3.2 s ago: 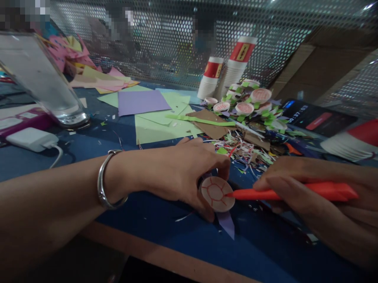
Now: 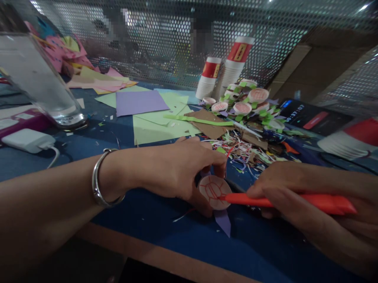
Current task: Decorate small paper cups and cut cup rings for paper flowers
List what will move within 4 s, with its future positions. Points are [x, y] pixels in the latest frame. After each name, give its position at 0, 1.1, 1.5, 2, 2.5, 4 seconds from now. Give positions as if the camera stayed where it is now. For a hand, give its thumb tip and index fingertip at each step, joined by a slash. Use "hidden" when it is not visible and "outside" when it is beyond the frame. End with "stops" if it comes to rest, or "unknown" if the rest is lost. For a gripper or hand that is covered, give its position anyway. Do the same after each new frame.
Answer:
orange-red marker pen: [287, 202] [275, 191] [288, 198] [279, 196] [271, 194] [280, 193]
right hand: [261, 188]/[254, 209] [255, 183]/[245, 195] [263, 185]/[259, 206] [256, 187]/[244, 196] [247, 188]/[238, 198] [258, 180]/[252, 196]

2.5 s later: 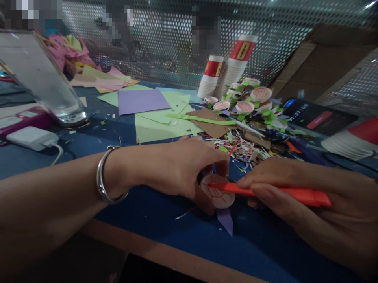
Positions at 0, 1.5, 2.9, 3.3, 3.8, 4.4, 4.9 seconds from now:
orange-red marker pen: [270, 193] [279, 192] [284, 193] [290, 194] [283, 202] [286, 192] [290, 190]
right hand: [247, 187]/[238, 196] [258, 178]/[251, 195] [263, 178]/[253, 194] [267, 176]/[257, 192] [259, 191]/[248, 204] [265, 177]/[263, 203] unknown

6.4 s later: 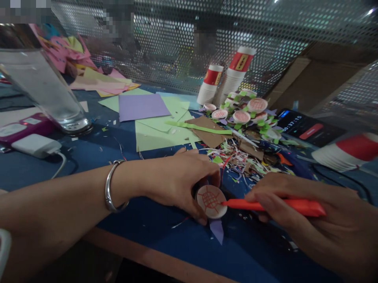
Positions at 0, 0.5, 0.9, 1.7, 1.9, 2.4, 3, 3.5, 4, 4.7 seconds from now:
orange-red marker pen: [273, 206] [267, 198] [269, 197] [268, 202] [269, 198] [262, 193] [257, 194] [259, 194] [263, 199] [261, 198]
right hand: [253, 191]/[249, 208] [248, 189]/[248, 205] [242, 189]/[246, 204] [240, 192]/[247, 211] [242, 189]/[248, 204] [237, 187]/[236, 194] [234, 190]/[230, 194] [236, 188]/[234, 198] [239, 190]/[240, 203] [239, 188]/[235, 196]

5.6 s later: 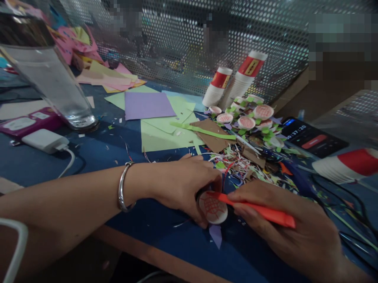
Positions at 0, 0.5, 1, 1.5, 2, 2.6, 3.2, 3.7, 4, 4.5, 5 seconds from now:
orange-red marker pen: [253, 208] [251, 210] [251, 215] [253, 216] [262, 216] [251, 220] [248, 218] [248, 221] [251, 224] stops
right hand: [237, 204]/[230, 204] [234, 206]/[228, 207] [234, 210]/[226, 211] [236, 209]/[228, 209] [240, 206]/[235, 207] [235, 216]/[226, 212] [236, 219]/[225, 212] [235, 219]/[225, 215] [233, 224]/[225, 219] [234, 224]/[226, 219] [235, 221]/[229, 220]

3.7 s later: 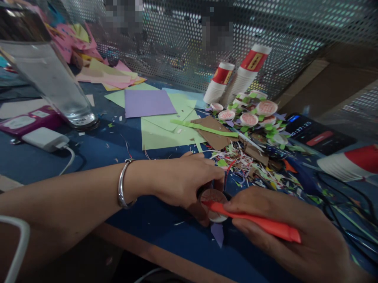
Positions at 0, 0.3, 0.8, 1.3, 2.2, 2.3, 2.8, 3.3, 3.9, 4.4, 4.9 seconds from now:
orange-red marker pen: [252, 219] [254, 223] [257, 224] [257, 222] [262, 228] [266, 228] [268, 228] [275, 230] [278, 232] [271, 232] [276, 232]
right hand: [238, 218]/[227, 213] [235, 223]/[228, 217] [236, 222]/[229, 217] [237, 220]/[231, 219] [240, 226]/[235, 226] [243, 226]/[237, 224] [244, 220]/[237, 224] [249, 218]/[241, 228] [254, 217]/[244, 228] [245, 222]/[239, 226] [249, 221]/[244, 231]

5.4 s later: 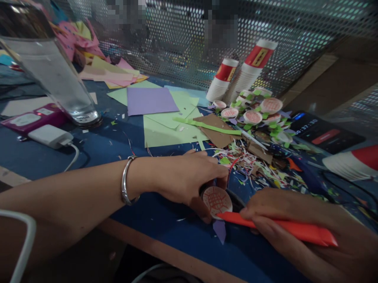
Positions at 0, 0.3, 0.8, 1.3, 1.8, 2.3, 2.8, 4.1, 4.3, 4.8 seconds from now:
orange-red marker pen: [277, 227] [275, 227] [289, 220] [281, 221] [283, 224] [282, 222] [290, 222] [285, 228] [292, 230] [325, 228]
paper cup craft with red pattern and purple tip: [217, 203] [217, 203] [218, 203] [217, 203] [218, 203] [219, 203] [219, 203] [221, 203] [221, 203] [225, 194]
left hand: [211, 225]/[220, 191] [210, 225]/[220, 192] [209, 225]/[220, 194] [210, 226]/[220, 193] [210, 226]/[221, 192] [212, 223]/[223, 190] [212, 220]/[223, 192] [212, 216]/[228, 193] [213, 217]/[228, 193] [217, 208]/[230, 184]
right hand: [249, 217]/[243, 227] [248, 217]/[243, 227] [262, 206]/[257, 222] [255, 206]/[251, 222] [259, 209]/[254, 226] [254, 206]/[256, 225] [258, 202]/[261, 225] [253, 208]/[255, 229] [263, 210]/[258, 228] [290, 206]/[282, 217]

